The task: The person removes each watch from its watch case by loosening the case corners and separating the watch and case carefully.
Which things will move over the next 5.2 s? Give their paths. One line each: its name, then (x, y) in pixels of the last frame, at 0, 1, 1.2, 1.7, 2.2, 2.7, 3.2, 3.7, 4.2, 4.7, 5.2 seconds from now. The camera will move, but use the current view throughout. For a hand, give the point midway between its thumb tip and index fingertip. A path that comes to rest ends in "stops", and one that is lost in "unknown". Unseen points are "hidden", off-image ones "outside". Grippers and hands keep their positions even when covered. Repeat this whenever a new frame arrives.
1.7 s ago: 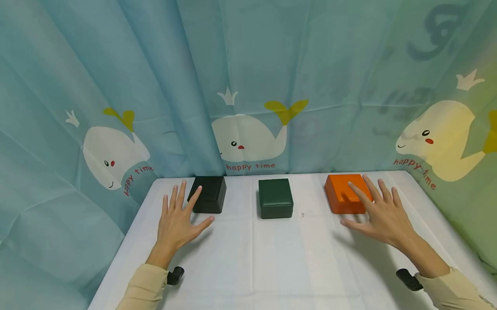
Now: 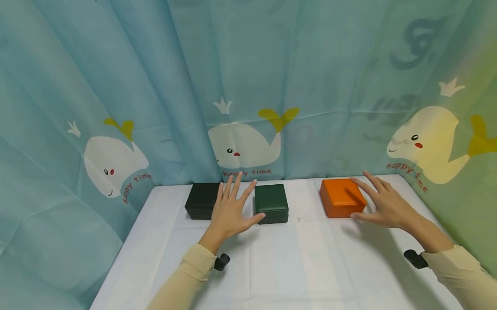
left hand: (259, 198) (327, 201) stops
right hand: (354, 199) (350, 193) (350, 194) (348, 195) (349, 196) (349, 196) (349, 197) (349, 196) (349, 195) (351, 192) (350, 190)

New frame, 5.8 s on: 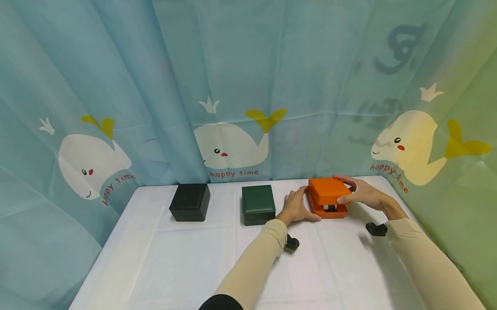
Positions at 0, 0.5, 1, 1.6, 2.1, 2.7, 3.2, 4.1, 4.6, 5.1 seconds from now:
right hand: (336, 188) (337, 188) (337, 188) (336, 185) (335, 180) (335, 175) (335, 174) (344, 168) (347, 171) (351, 173)

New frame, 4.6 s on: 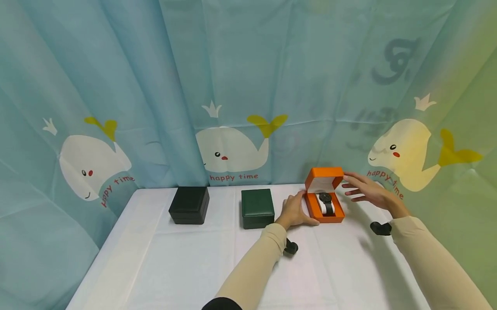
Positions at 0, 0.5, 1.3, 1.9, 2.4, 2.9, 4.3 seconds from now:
right hand: (345, 176) (348, 178) (346, 189) (340, 197) (337, 203) stops

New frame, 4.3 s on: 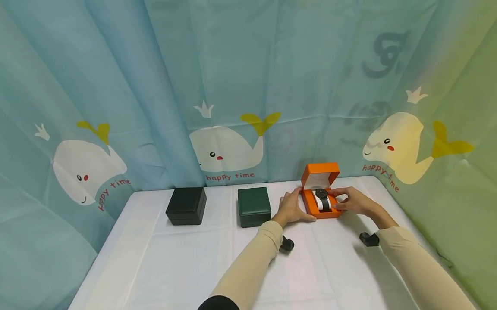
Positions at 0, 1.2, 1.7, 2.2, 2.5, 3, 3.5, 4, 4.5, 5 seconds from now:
left hand: (310, 203) (313, 196) (315, 198) (320, 199) (322, 199) (322, 199) (321, 200) (322, 200) (322, 199) (322, 194)

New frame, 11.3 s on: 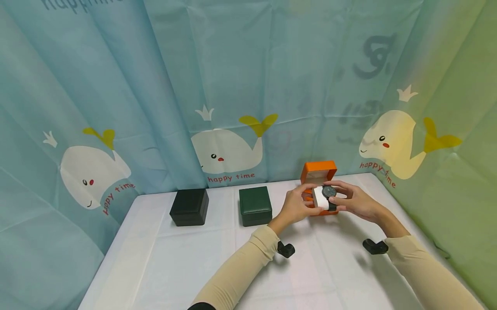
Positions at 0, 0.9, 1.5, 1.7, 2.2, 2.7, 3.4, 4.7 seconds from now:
black wristwatch: (329, 194) (335, 193) (336, 196) (335, 198) (337, 200) (339, 201) (341, 212) (336, 229)
right hand: (328, 192) (335, 191) (334, 193) (334, 194) (335, 197) (337, 199) (339, 210) (333, 227)

